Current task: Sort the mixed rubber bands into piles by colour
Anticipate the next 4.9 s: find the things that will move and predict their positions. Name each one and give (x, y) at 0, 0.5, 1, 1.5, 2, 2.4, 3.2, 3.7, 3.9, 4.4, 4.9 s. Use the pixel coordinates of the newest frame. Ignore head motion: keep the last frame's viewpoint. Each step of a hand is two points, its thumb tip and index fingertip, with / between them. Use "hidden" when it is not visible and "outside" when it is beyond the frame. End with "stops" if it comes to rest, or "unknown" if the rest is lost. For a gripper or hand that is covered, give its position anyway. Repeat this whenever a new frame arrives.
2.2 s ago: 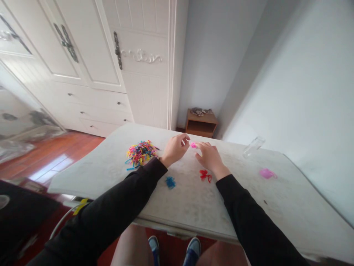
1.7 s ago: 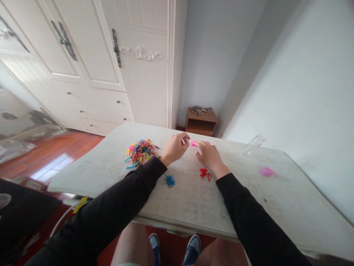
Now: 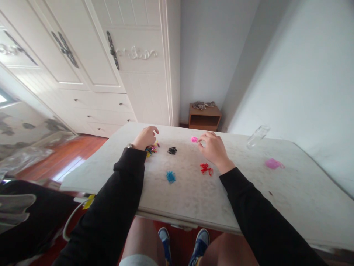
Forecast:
left hand: (151, 140)/(159, 135) (157, 138)/(159, 133) (160, 143)/(163, 138) (157, 146)/(163, 141) (157, 141)/(166, 137) (175, 143)/(176, 136) (190, 148)/(189, 141) (180, 143)/(185, 142) (182, 141)/(185, 142) (188, 144)/(189, 143) (185, 142)/(183, 143)
right hand: (200, 142)/(198, 143) (200, 143)/(198, 145) (200, 144)/(198, 145) (199, 144)/(197, 146) (198, 145)/(197, 146) (195, 144)/(193, 145) (190, 145)/(189, 148) (193, 144)/(192, 146) (193, 144)/(192, 146) (193, 144)/(193, 146) (199, 140)/(198, 142)

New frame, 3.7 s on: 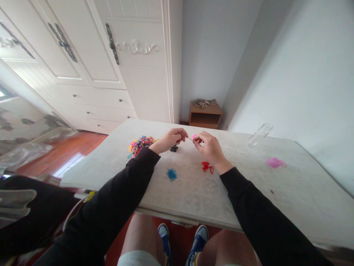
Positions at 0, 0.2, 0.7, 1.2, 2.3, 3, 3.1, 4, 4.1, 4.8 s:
yellow rubber band: (190, 139) (191, 140) (192, 140) (191, 138) (212, 146) hidden hidden hidden hidden hidden
pink rubber band: hidden hidden hidden hidden hidden (191, 142) (192, 143) (194, 141) (194, 141) (200, 140)
left hand: (182, 140)/(187, 139) (184, 138)/(187, 140) (189, 141)/(190, 140) (187, 139)/(184, 140) (182, 140)/(187, 137) (192, 142)/(188, 137) (194, 143)/(189, 137) (193, 143)/(191, 143) (193, 143)/(190, 144) (190, 141)/(188, 143)
right hand: (194, 141)/(193, 144) (194, 141)/(193, 144) (195, 141)/(194, 144) (200, 138)/(199, 140) (216, 145)/(215, 146) (197, 144)/(197, 144) (195, 145)/(195, 144) (199, 143)/(198, 146) (199, 143)/(198, 146) (211, 136)/(210, 140)

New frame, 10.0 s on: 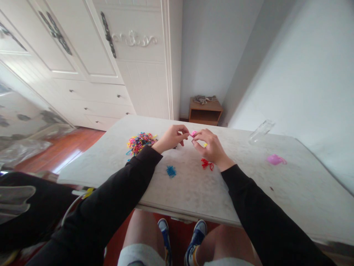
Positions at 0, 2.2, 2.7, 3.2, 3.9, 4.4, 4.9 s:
left hand: (190, 135)/(188, 136) (155, 136)/(156, 135) (156, 137)/(159, 138) (156, 139)/(158, 140) (193, 138)/(190, 138) (193, 142)/(191, 134) (192, 142)/(190, 136)
right hand: (194, 141)/(192, 145) (200, 137)/(200, 136) (201, 137)/(200, 137) (201, 136)/(200, 137) (191, 140)/(190, 136) (194, 140)/(193, 142) (193, 140)/(191, 143)

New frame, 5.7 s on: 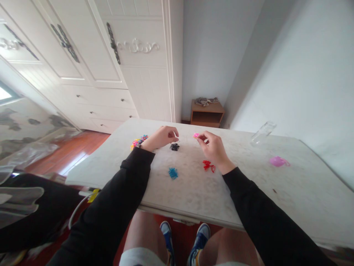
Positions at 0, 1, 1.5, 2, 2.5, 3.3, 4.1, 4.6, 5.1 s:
yellow rubber band: (196, 137) (205, 138) (214, 146) hidden hidden hidden hidden hidden hidden
black rubber band: hidden hidden hidden hidden hidden hidden (157, 135) (172, 141) (174, 142)
left hand: (177, 140)/(178, 139) (176, 139)/(177, 141) (177, 138)/(179, 140) (177, 138)/(179, 140) (177, 138)/(179, 139) (149, 136)/(154, 132) (157, 132)/(158, 126) (180, 136)/(179, 130) (171, 138)/(172, 135)
right hand: (198, 139)/(196, 140) (208, 138)/(207, 141) (216, 143)/(215, 145) (215, 148)/(214, 148) (216, 143)/(212, 142) (211, 143)/(210, 145) (210, 144)/(209, 146) (195, 148)/(194, 149) (197, 148)/(196, 150)

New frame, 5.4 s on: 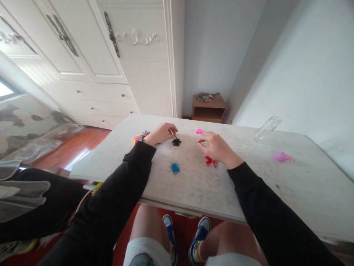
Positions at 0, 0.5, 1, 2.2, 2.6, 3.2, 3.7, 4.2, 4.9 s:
yellow rubber band: (175, 135) (177, 135) hidden hidden (192, 140) (193, 137) (194, 138) (192, 131) (216, 135)
left hand: (173, 137)/(177, 134) (175, 135)/(178, 133) (177, 138)/(177, 133) (190, 136)/(187, 130) (194, 138)/(190, 133) (192, 139)/(191, 133) (193, 138)/(189, 138) (185, 130)/(182, 130) (183, 129)/(181, 128)
right hand: (199, 143)/(198, 146) (199, 143)/(199, 147) (199, 144)/(199, 147) (194, 144)/(195, 143) (193, 143)/(194, 143) (197, 139)/(197, 143) (198, 140)/(198, 143) (206, 135)/(206, 139) (219, 135)/(219, 137)

